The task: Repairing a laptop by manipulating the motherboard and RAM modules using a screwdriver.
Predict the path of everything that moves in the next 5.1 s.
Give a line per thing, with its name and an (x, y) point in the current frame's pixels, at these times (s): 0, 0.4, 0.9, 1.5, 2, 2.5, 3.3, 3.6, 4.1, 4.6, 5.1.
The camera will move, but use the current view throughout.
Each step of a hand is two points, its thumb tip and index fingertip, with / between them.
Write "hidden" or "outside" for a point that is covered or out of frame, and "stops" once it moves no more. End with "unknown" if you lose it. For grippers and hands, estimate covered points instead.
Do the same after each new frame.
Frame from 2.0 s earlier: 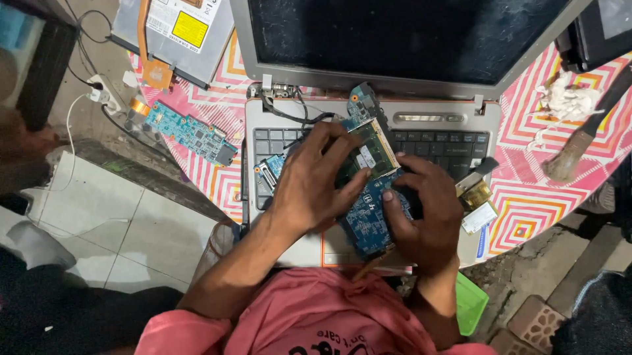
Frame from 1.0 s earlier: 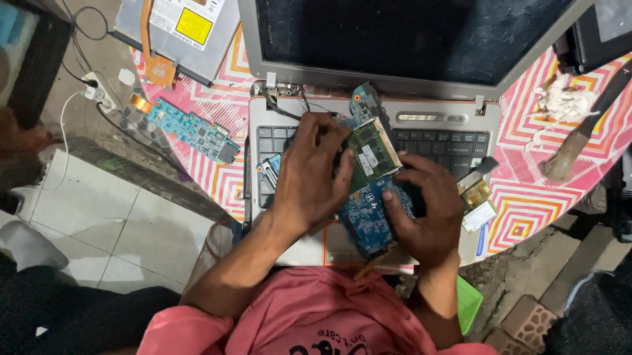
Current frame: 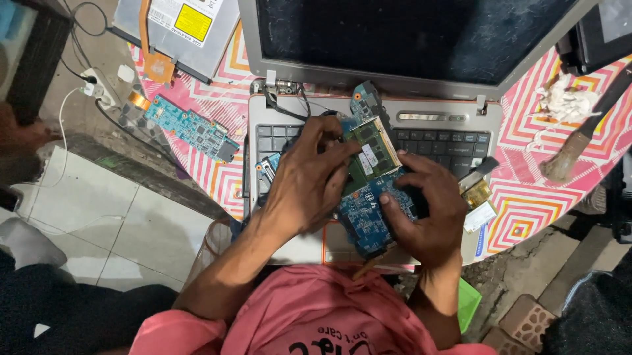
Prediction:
left hand: (341, 158)/(359, 155) (355, 162)/(360, 128) (343, 155)/(359, 111) (339, 155)/(352, 117) (351, 161)/(354, 140) (361, 169)/(357, 145) (350, 166)/(353, 149) (343, 173)/(352, 164) (333, 167)/(346, 157) (328, 163)/(339, 156) (327, 159)/(339, 144)
right hand: (385, 194)/(397, 186) (387, 189)/(398, 184) (369, 162)/(391, 151) (380, 155)/(396, 159) (509, 171)/(506, 176) (542, 209)/(541, 211) (449, 177)/(455, 173) (390, 159)/(402, 148) (370, 164)/(381, 146) (371, 157)/(376, 151) (379, 158)/(376, 151)

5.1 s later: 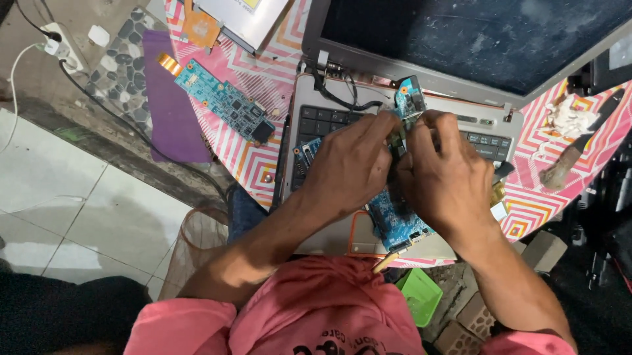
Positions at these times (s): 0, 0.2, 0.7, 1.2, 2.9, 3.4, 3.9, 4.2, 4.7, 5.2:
blue laptop motherboard: (385, 196) (385, 196) (385, 198) (396, 187) (385, 175) (385, 175) (385, 175) (390, 175) (401, 178) (401, 178)
green RAM module: (400, 139) (400, 139) (406, 130) (412, 145) stops
copper heat pipe heatsink: (191, 12) (191, 12) (191, 12) (191, 12) (191, 12) (191, 12) outside outside (399, 164) (407, 167)
left hand: (378, 149)/(396, 134) (377, 149)/(395, 135) (381, 162)/(401, 141) (393, 153)/(408, 137) (339, 109)/(326, 123) (329, 100)/(323, 107) (205, 20)/(187, 33) (192, 1)/(183, 13) (344, 160)/(344, 153) (342, 159)/(357, 135)
right hand: (422, 152)/(422, 145) (419, 155)/(421, 145) (423, 151)/(422, 148) (419, 162)/(434, 153) (578, 198)/(585, 208) unknown

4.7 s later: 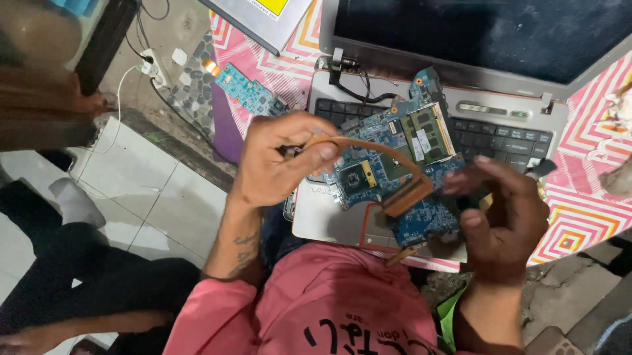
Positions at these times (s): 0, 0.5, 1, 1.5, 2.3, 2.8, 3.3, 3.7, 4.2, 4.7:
copper heat pipe heatsink: (385, 151) (406, 159) (402, 203) (350, 228) (343, 221) (339, 219) (339, 221) (341, 222) stops
left hand: (333, 146)/(335, 141) (335, 148)/(352, 126) (360, 156)/(371, 144) (332, 152)/(329, 148) (349, 176)/(343, 167) (337, 177)/(348, 169) (358, 182)/(358, 168) (360, 182)/(357, 167) (361, 183)/(355, 159) (360, 184)/(355, 154)
right hand: (463, 206)/(475, 166) (436, 197)/(435, 177) (436, 266)/(426, 233) (386, 263)/(379, 259) (365, 259)/(361, 257) (357, 256)/(353, 254) (359, 257)/(354, 252) (361, 256)/(358, 250) (360, 256)/(358, 254) (412, 257)/(415, 252)

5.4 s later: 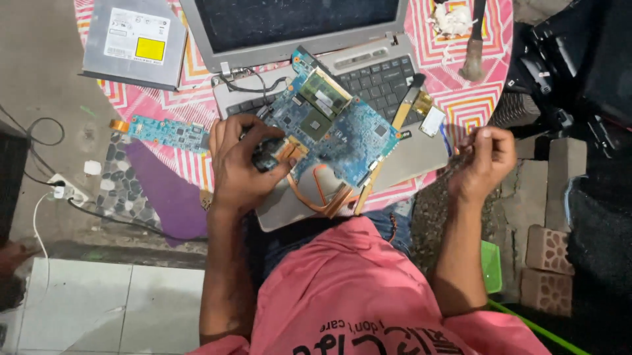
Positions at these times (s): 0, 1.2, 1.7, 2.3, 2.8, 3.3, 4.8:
copper heat pipe heatsink: (299, 194) (301, 207) (302, 208) (305, 210) (291, 204) stops
long screwdriver with blue and white handle: (431, 103) (431, 103) (431, 93) (436, 86) (507, 98) (407, 214) (470, 225)
left hand: (293, 161)/(281, 139) (293, 164)/(276, 145) (292, 165)/(276, 145) (294, 166)/(276, 146) (263, 160)/(261, 149) (307, 223)/(311, 201) (365, 238)/(367, 230)
right hand: (486, 131)/(482, 138) (459, 146)/(454, 135) (463, 155)/(459, 147) (452, 152)/(466, 140) (526, 174)/(528, 164) (497, 230)/(494, 209) (456, 219)/(437, 212)

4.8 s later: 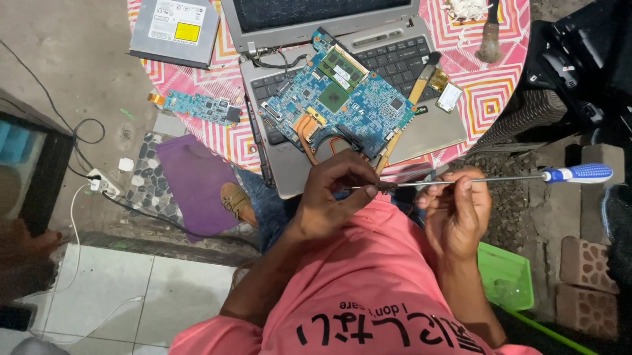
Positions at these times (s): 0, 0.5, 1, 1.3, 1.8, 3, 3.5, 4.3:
long screwdriver with blue and white handle: (484, 179) (495, 182) (506, 190) (508, 192) (520, 193) (506, 174) (498, 174) (474, 103)
left hand: (376, 189)/(378, 181) (350, 175)/(348, 172) (353, 179)/(345, 175) (364, 184)/(359, 180) (363, 182)/(361, 179) (330, 183)/(318, 145) (334, 178)/(319, 141) (334, 174)/(318, 140)
right hand: (470, 181)/(452, 177) (478, 181)/(458, 178) (495, 188)/(479, 188) (493, 189)/(477, 190) (498, 190)/(483, 190) (484, 174)/(468, 176) (471, 175)/(457, 179) (451, 106)/(435, 111)

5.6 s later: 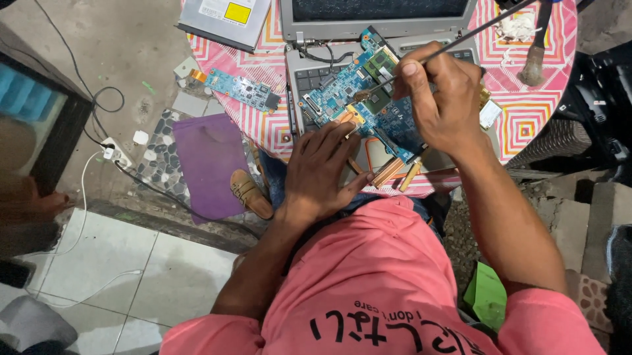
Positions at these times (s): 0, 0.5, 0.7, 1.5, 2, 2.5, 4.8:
long screwdriver with blue and white handle: (456, 42) (401, 25) (392, 13) (393, 13) (397, 16) (402, 14) outside
left hand: (372, 172)/(358, 139) (371, 172)/(360, 139) (370, 172)/(359, 139) (369, 171)/(359, 138) (369, 172)/(358, 138) (369, 172)/(359, 137) (387, 41)/(394, 27)
right hand: (410, 61)/(401, 75) (371, 51)/(381, 65) (356, 48)/(380, 64) (359, 53)/(380, 66) (365, 56)/(368, 61) (357, 59)/(375, 73) unknown

